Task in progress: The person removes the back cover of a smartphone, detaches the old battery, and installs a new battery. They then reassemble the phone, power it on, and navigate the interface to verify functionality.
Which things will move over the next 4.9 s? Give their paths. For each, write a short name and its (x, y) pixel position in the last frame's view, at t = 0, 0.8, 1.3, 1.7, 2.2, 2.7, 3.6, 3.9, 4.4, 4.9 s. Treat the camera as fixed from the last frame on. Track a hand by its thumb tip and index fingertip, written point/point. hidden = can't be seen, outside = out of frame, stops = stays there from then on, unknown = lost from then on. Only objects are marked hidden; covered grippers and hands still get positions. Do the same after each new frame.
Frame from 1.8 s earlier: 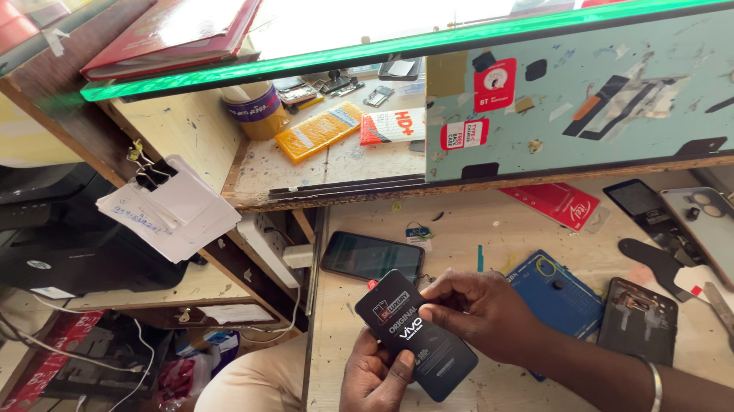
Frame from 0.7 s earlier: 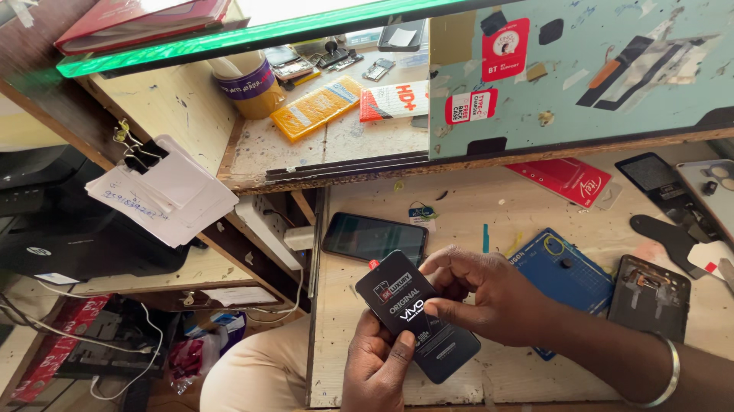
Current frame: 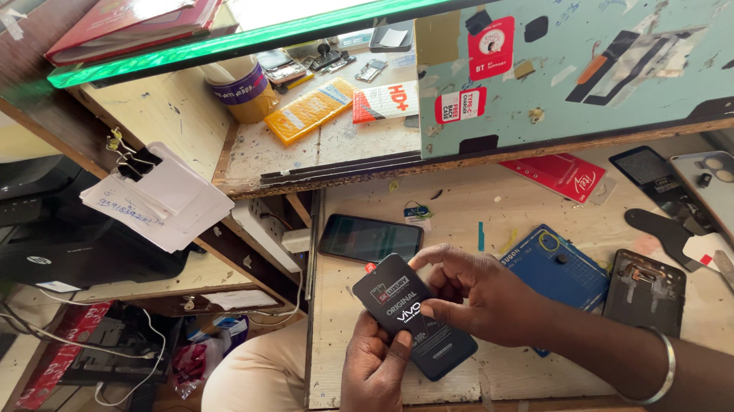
black Vivo smartphone with printed screen film: (414, 317) (413, 316) (411, 316) (399, 312) (404, 301) (393, 307) (401, 309) stops
left hand: (407, 333)/(398, 295) (406, 335)/(397, 297) (405, 334)/(395, 298) (394, 328)/(382, 294) (401, 318)/(395, 290) (392, 323)/(389, 298) (400, 338)/(394, 297) (401, 338)/(395, 296) (399, 336)/(395, 294) (391, 330)/(395, 300)
right hand: (426, 313)/(411, 271) (427, 314)/(415, 282) (428, 309)/(418, 285) (433, 324)/(400, 277) (434, 308)/(403, 265) (432, 329)/(396, 266) (424, 306)/(415, 309) (425, 326)/(413, 310) (423, 318)/(421, 316) (424, 331)/(416, 315)

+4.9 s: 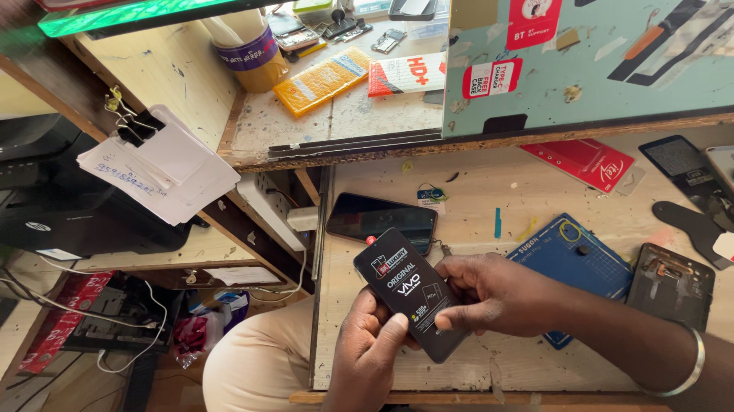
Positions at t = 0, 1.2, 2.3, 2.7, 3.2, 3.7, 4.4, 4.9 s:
black Vivo smartphone with printed screen film: (412, 294) (453, 343) (399, 281) (399, 284) (403, 290) (401, 287) (392, 285) (390, 281)
left hand: (402, 315)/(407, 284) (432, 358)/(444, 330) (399, 312)/(388, 272) (397, 310)/(389, 272) (391, 311)/(392, 277) (396, 314)/(390, 272) (383, 308)/(376, 274) (392, 309)/(372, 271)
right hand: (437, 318)/(428, 301) (440, 343)/(433, 263) (437, 296)/(431, 283) (439, 295)/(430, 280) (447, 255)/(435, 293) (438, 306)/(428, 295) (457, 290)/(410, 281) (434, 331)/(412, 283)

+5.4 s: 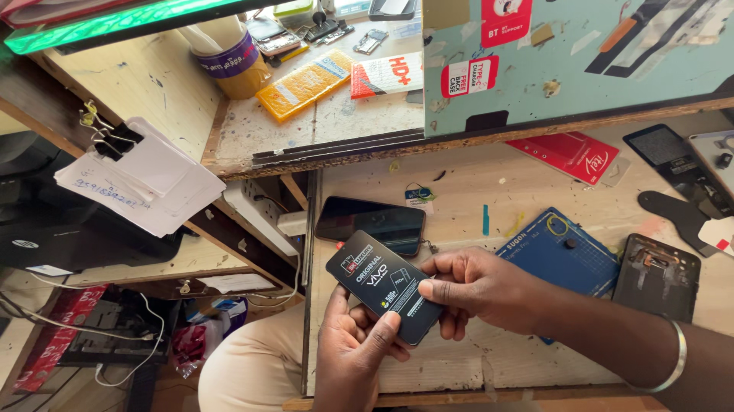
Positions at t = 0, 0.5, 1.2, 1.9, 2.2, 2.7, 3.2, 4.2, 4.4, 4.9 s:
black Vivo smartphone with printed screen film: (387, 287) (385, 283) (394, 284) (381, 301) (379, 305) (381, 318) (403, 331) (406, 328) (399, 323) (381, 291)
left hand: (394, 315)/(366, 267) (396, 318)/(364, 267) (399, 321)/(369, 266) (417, 348)/(385, 278) (413, 344)/(381, 277) (407, 338)/(397, 294) (425, 362)/(414, 298) (426, 360)/(428, 313) (415, 351)/(419, 313) (399, 332)/(385, 280)
right hand: (425, 287)/(409, 291) (421, 297)/(413, 295) (422, 315)/(412, 304) (418, 331)/(407, 299) (417, 345)/(405, 307) (424, 391)/(407, 304) (426, 405)/(396, 301) outside/(391, 316) outside/(393, 291) (426, 344)/(403, 287)

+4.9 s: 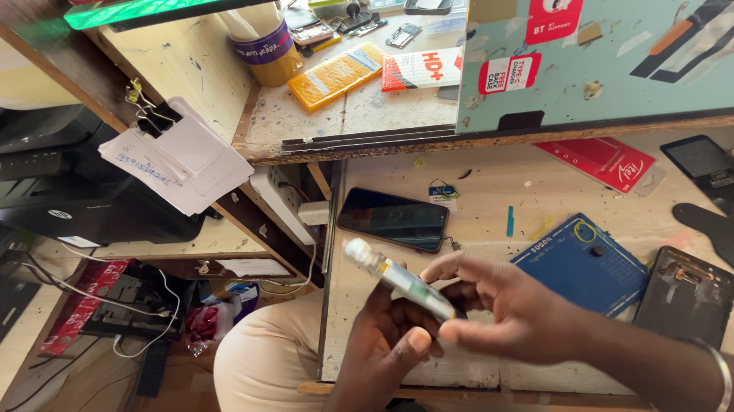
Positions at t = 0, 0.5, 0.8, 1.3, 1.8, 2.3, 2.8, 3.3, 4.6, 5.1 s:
black Vivo smartphone with printed screen film: (404, 283) (408, 282) (416, 278) (419, 271) (421, 277) (431, 284) stops
left hand: (420, 324)/(407, 273) (409, 306)/(406, 296) (411, 309)/(411, 296) (419, 314)/(419, 298) (423, 319)/(424, 303) (426, 326)/(429, 305) (428, 333)/(431, 308) stops
right hand: (447, 338)/(426, 280) (453, 302)/(426, 284) (450, 304)/(425, 284) (449, 298)/(424, 273) (454, 306)/(425, 272) (457, 316)/(429, 280) (458, 325)/(429, 287) stops

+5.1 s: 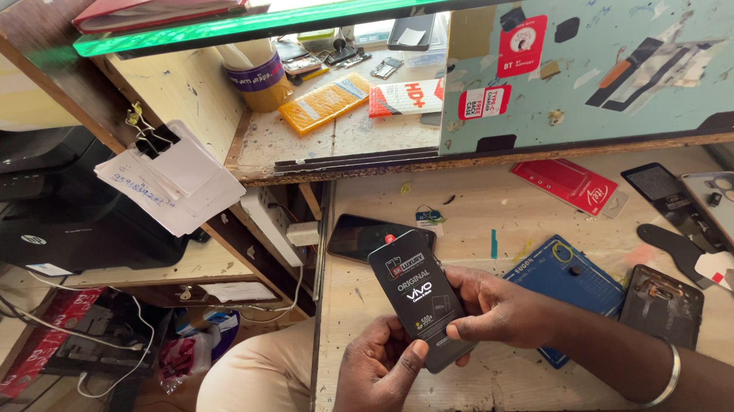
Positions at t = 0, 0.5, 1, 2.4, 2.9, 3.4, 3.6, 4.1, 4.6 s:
left hand: (421, 342)/(422, 325) (404, 335)/(412, 321) (400, 333)/(405, 306) (409, 334)/(409, 290) (409, 334)/(407, 289) (407, 335)/(407, 291) stops
right hand: (450, 333)/(419, 301) (441, 315)/(416, 291) (443, 299)/(427, 264) (428, 316)/(427, 269) (434, 310)/(430, 269) (430, 327)/(426, 267) (433, 326)/(423, 267) (446, 325)/(418, 264) (446, 324)/(419, 264)

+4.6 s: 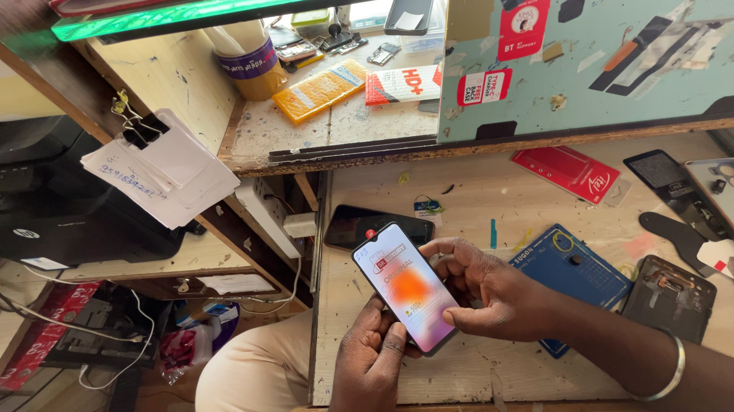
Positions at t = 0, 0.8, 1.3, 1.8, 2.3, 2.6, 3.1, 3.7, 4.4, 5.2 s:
right hand: (444, 315)/(418, 255) (435, 297)/(431, 259) (438, 291)/(431, 259) (435, 298)/(432, 259) (437, 302)/(429, 260) stops

